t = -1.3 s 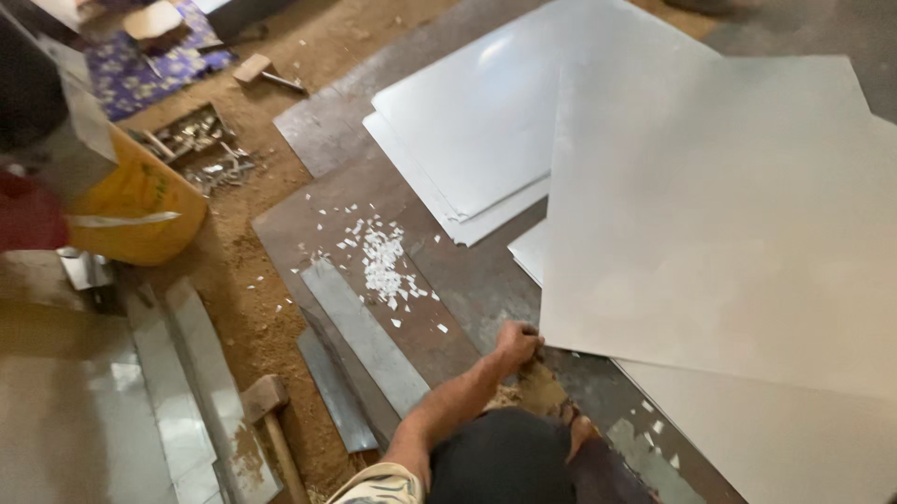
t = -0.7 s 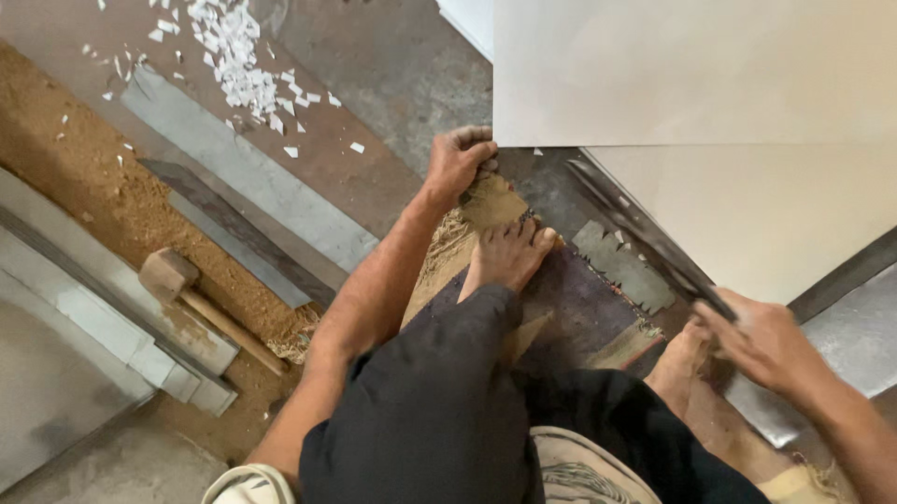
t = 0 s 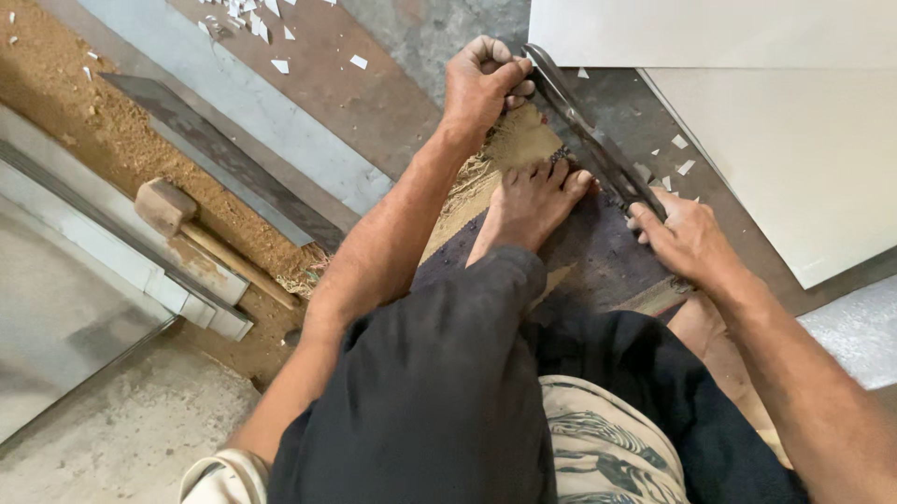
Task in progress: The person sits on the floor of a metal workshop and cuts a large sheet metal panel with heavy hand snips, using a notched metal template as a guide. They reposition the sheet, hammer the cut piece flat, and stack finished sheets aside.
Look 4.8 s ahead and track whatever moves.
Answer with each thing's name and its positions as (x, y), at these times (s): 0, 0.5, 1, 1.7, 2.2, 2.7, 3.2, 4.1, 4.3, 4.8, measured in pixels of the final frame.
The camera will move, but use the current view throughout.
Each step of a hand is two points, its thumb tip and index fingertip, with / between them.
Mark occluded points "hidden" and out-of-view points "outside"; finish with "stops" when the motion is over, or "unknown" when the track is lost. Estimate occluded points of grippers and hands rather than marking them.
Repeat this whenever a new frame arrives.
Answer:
large sheet metal panel: (715, 31) (715, 31) (715, 31) outside outside outside outside outside outside outside
heavy hand snips: (591, 133) (588, 132) (798, 352) (758, 343) stops
left hand: (525, 61)/(505, 61) (536, 103)/(533, 86) (569, 182)/(575, 166) outside outside outside outside outside outside outside
right hand: (637, 210)/(634, 209) (642, 208)/(657, 228) (683, 269)/(684, 279) (837, 313)/(815, 305) (829, 187)/(814, 183) (808, 208)/(812, 185) (822, 180)/(815, 182) (800, 186)/(809, 196) (789, 200)/(801, 204) (778, 191)/(793, 201)

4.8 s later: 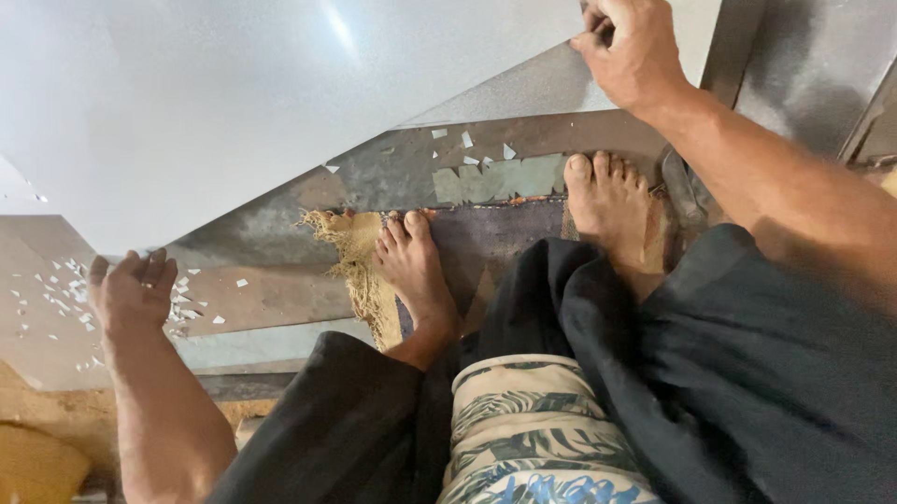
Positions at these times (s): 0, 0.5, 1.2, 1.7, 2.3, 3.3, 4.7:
large sheet metal panel: (238, 87) (243, 70) (193, 18) outside (206, 13) (264, 44) (281, 66)
heavy hand snips: (681, 189) (681, 189) (681, 189) (681, 189) (690, 195) (644, 109) (645, 93)
left hand: (135, 253)/(94, 251) (141, 252)/(96, 254) (457, 107)/(442, 17) outside (515, 21)/outside (538, 45)/(554, 46) (575, 15)/(591, 22)
right hand: (579, 40)/(596, 36) (574, 28)/(579, 22) outside (549, 142)/(548, 127) (557, 154)/(554, 140) (635, 170)/(634, 140) (652, 204)/(652, 172)

